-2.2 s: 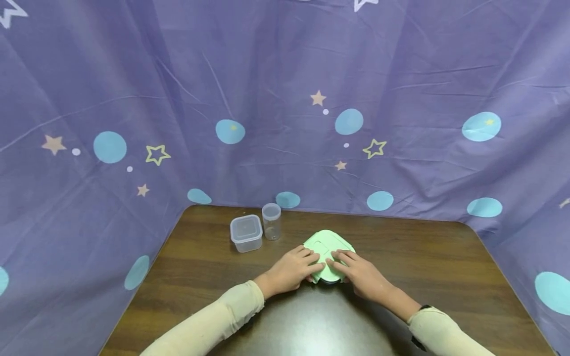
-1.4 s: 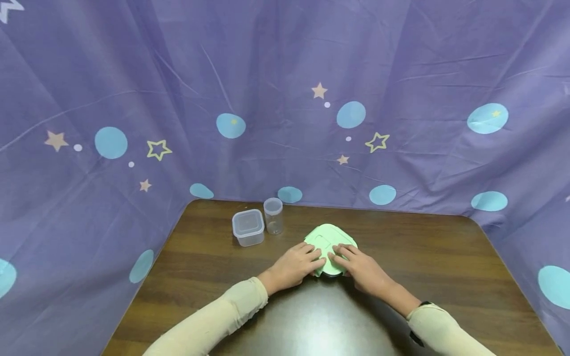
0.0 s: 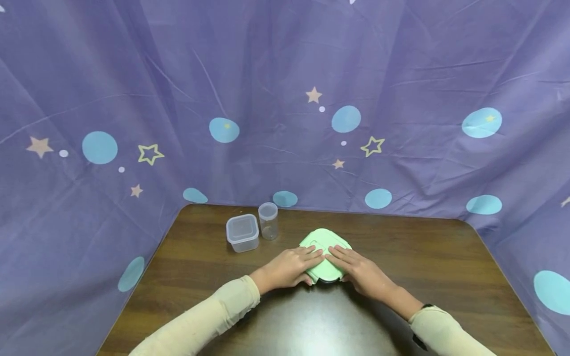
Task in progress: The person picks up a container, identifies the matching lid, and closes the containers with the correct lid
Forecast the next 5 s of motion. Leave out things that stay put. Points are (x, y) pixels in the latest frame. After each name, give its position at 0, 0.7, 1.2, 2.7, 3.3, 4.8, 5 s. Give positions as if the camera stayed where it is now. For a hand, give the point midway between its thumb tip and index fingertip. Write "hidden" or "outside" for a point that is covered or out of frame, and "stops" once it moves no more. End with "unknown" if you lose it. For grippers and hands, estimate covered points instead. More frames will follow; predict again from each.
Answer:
left hand: (313, 270) (313, 270) (314, 268) (315, 269) (314, 268) (299, 248) (294, 249)
right hand: (329, 267) (328, 267) (329, 265) (329, 267) (329, 268) (330, 259) (341, 252)

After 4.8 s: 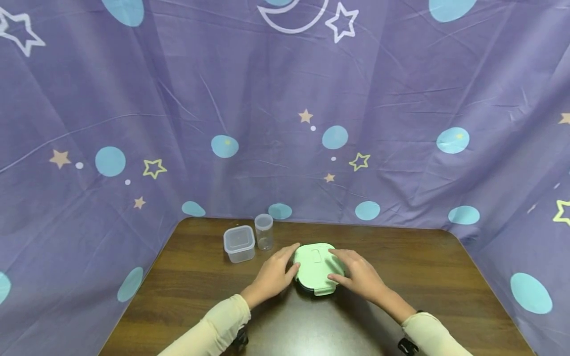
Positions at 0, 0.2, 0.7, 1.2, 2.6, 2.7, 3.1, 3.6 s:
square food container with mint green lid: (319, 269) (319, 269) (318, 269) (314, 262) (306, 248) stops
left hand: (293, 254) (288, 256) (292, 265) (288, 257) (280, 242) stops
right hand: (322, 264) (333, 258) (337, 264) (331, 260) (321, 249) stops

